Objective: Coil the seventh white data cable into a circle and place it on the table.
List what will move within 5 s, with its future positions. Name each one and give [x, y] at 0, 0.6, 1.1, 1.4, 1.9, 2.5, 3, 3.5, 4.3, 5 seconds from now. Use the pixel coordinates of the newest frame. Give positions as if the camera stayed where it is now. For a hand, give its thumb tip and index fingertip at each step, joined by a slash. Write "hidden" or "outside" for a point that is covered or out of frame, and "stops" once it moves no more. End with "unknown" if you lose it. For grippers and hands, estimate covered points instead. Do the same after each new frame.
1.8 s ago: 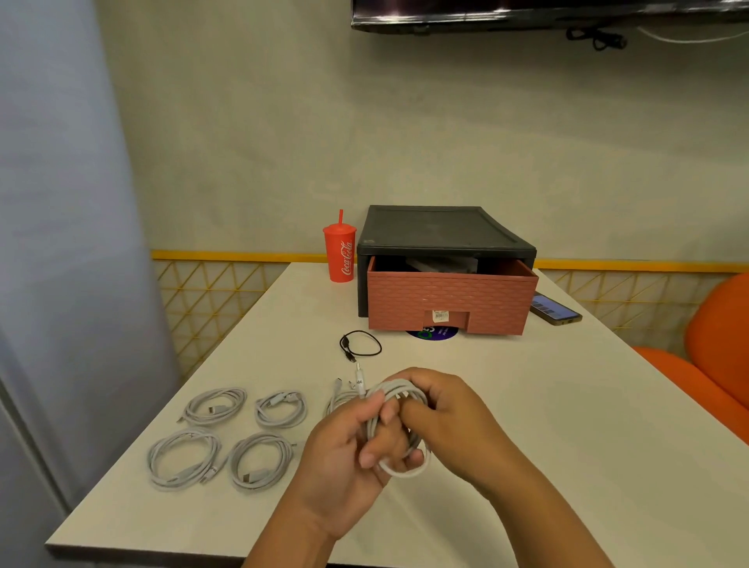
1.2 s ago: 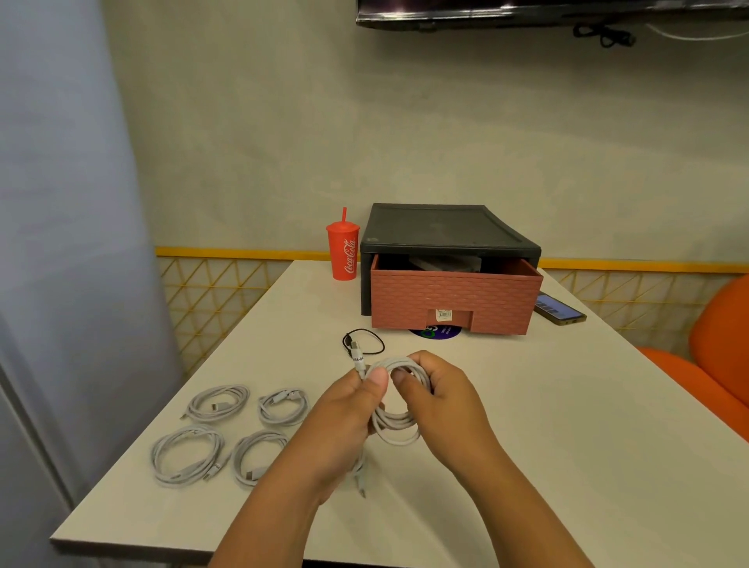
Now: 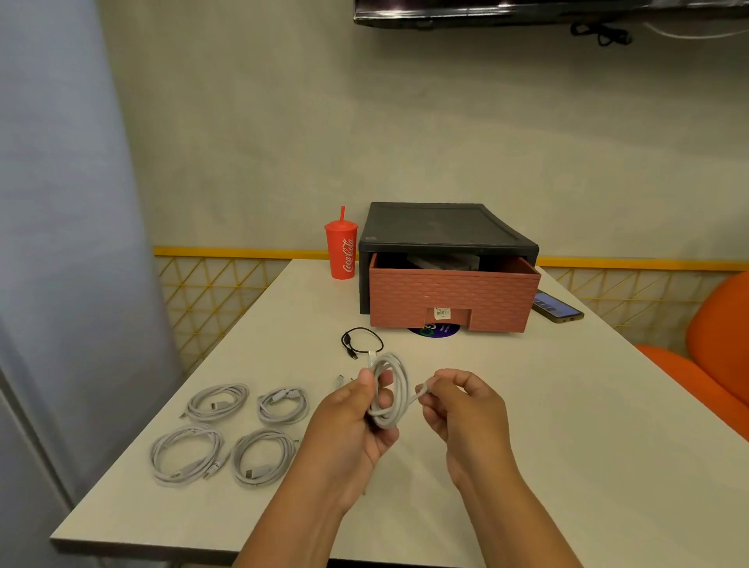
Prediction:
white data cable: [389, 390] [379, 372] [395, 385] [395, 387] [402, 402] [414, 412] [411, 415] [401, 408] [392, 405] [399, 393]
left hand: [371, 364]/[396, 376] [359, 371]/[373, 376] [376, 381]/[392, 389] [372, 377]/[384, 386] [389, 382]/[401, 370] [395, 389]/[414, 400] [398, 397]/[419, 380] [375, 390]/[384, 376] [372, 395]/[377, 378] [397, 415]/[399, 408]
right hand: [428, 382]/[428, 374] [455, 382]/[457, 369] [412, 377]/[399, 376] [447, 357]/[428, 368] [407, 400]/[419, 408] [410, 383]/[422, 375] [417, 384]/[410, 395] [421, 397]/[403, 384] [415, 400]/[414, 386] [436, 384]/[435, 361]

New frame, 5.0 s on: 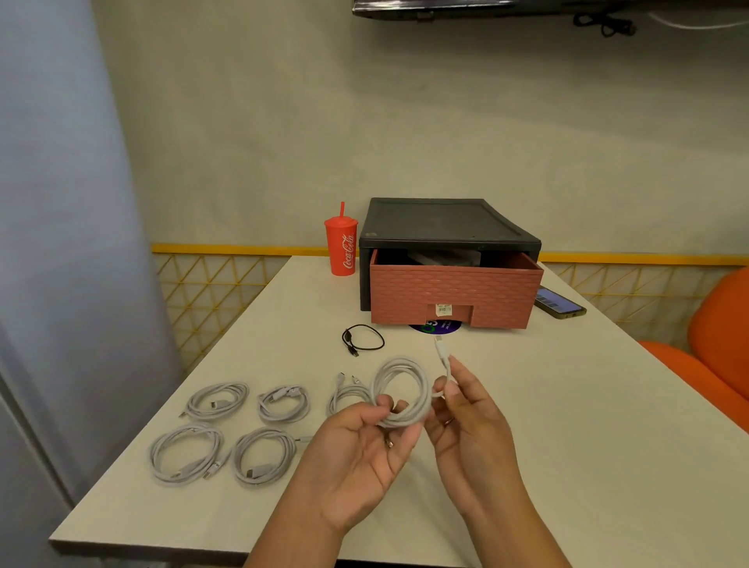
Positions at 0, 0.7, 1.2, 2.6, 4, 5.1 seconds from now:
white data cable: [401, 391] [400, 391] [369, 378] [402, 404] [408, 442] [403, 411]
left hand: [399, 414]/[401, 407] [392, 393]/[409, 396] [361, 377]/[377, 381] [400, 421]/[400, 410] [397, 396]/[413, 423] [380, 382]/[391, 401]
right hand: [439, 382]/[437, 359] [415, 402]/[411, 379] [413, 414]/[428, 410] [408, 395]/[393, 379] [397, 403]/[374, 354] [428, 407]/[416, 409]

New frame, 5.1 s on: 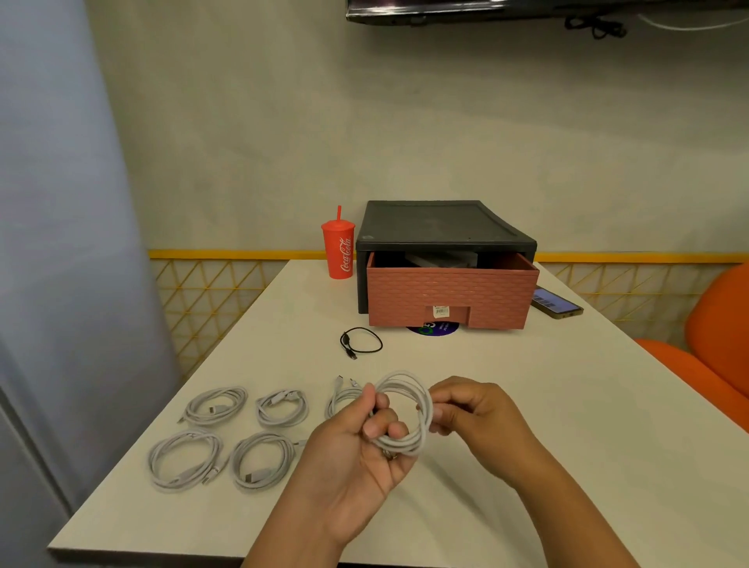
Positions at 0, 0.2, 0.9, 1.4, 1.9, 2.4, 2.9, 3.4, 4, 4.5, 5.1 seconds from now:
white data cable: [400, 413] [395, 405] [400, 403] [410, 416] [412, 417] [398, 407] [405, 404] [415, 413] [413, 411] [406, 401] [394, 394]
left hand: [376, 385]/[388, 403] [377, 372]/[383, 388] [376, 381]/[395, 396] [393, 409]/[409, 436] [381, 384]/[417, 418] [370, 391]/[387, 415] [377, 388]/[400, 405] [421, 424]/[417, 420] [403, 435]/[412, 417] [393, 416]/[392, 362] [375, 416]/[378, 369]
right hand: [425, 409]/[412, 411] [424, 397]/[414, 397] [411, 390]/[399, 367] [436, 394]/[397, 356] [418, 385]/[386, 380] [425, 380]/[399, 375] [410, 384]/[396, 361] [398, 379]/[398, 357] [382, 465]/[383, 396] [388, 444]/[393, 378] [432, 386]/[402, 371]

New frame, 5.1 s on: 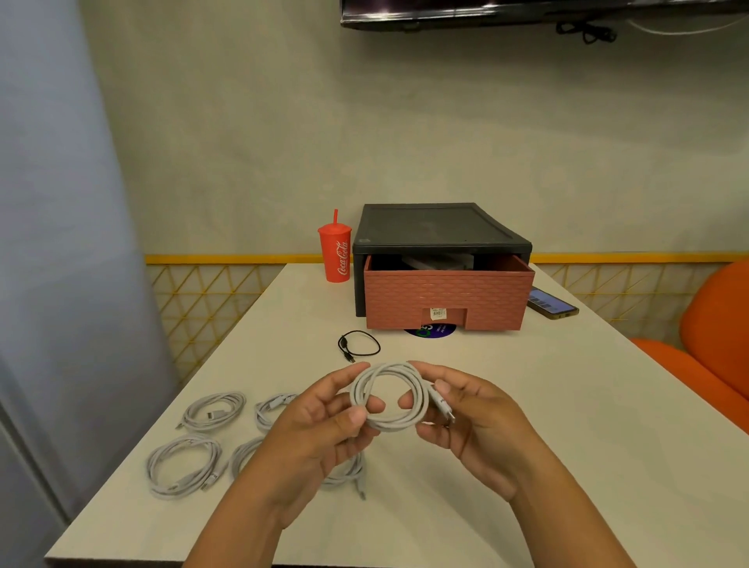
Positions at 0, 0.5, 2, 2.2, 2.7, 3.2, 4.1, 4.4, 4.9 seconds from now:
white data cable: [392, 397] [383, 394] [383, 403] [383, 400] [388, 396] [402, 410] [388, 417] [397, 424] [366, 385]
left hand: [373, 419]/[376, 372] [381, 412]/[374, 366] [369, 422]/[373, 406] [374, 426]/[372, 406] [363, 388]/[364, 408] [395, 417]/[399, 417] [376, 380]/[387, 404] [381, 388]/[391, 410] [332, 358]/[344, 370]
right hand: [430, 389]/[400, 374] [406, 396]/[390, 368] [442, 371]/[444, 378] [438, 378]/[444, 387] [424, 383]/[412, 379] [411, 401]/[428, 342] [398, 396]/[390, 351] [411, 380]/[376, 397] [415, 389]/[416, 409]

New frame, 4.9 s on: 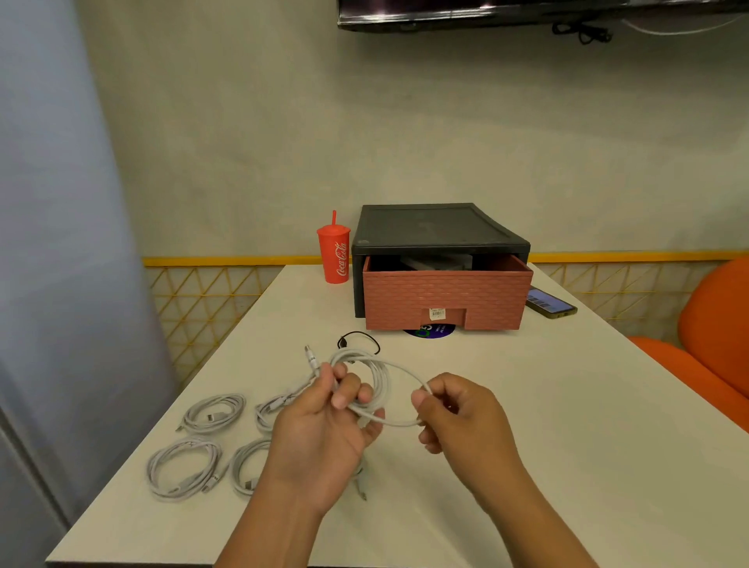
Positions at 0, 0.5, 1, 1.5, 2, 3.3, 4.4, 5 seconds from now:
white data cable: [366, 385] [361, 380] [377, 408] [392, 427] [380, 420] [384, 420] [388, 424] [390, 429]
left hand: [332, 359]/[344, 371] [319, 361]/[335, 371] [343, 371]/[373, 386] [367, 382]/[375, 425] [359, 380]/[356, 412] [365, 377]/[353, 414] [385, 372]/[370, 413] [386, 386]/[390, 417]
right hand: [415, 389]/[416, 409] [453, 388]/[460, 371] [385, 385]/[367, 384] [398, 397]/[373, 373] [465, 323]/[436, 343] [428, 364]/[415, 356] [385, 424]/[365, 417] [459, 351]/[456, 341]

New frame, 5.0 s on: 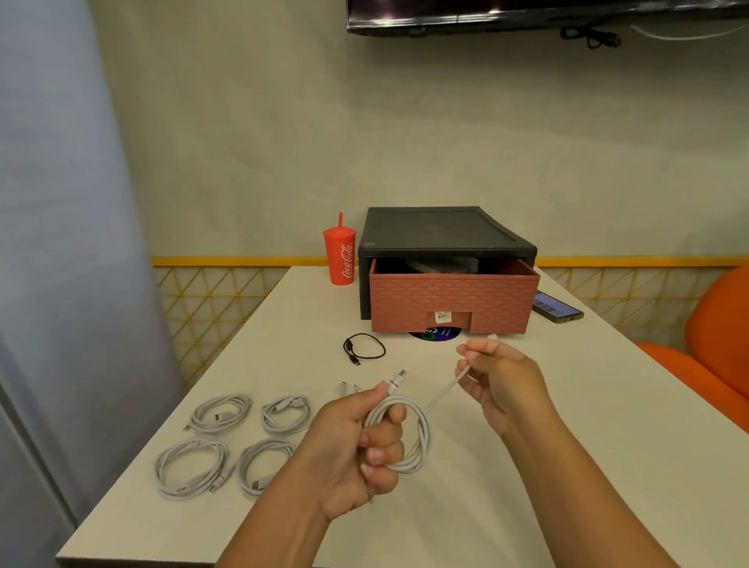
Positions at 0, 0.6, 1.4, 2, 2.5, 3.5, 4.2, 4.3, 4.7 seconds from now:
white data cable: [398, 432] [388, 430] [407, 409] [408, 389] [414, 388] [446, 386] [445, 387] [444, 392] [435, 391]
left hand: [394, 388]/[399, 420] [381, 369]/[410, 397] [393, 357]/[428, 377] [378, 358]/[408, 370] [427, 388]/[434, 396] [404, 398]/[418, 419] [389, 387]/[396, 400] [388, 382]/[393, 399] [358, 334]/[389, 357]
right hand: [466, 355]/[463, 345] [419, 386]/[418, 391] [385, 380]/[385, 339] [402, 361]/[410, 363] [409, 351]/[408, 361] [457, 318]/[451, 355] [466, 316]/[440, 350] [464, 324]/[433, 352] [428, 331]/[445, 368]

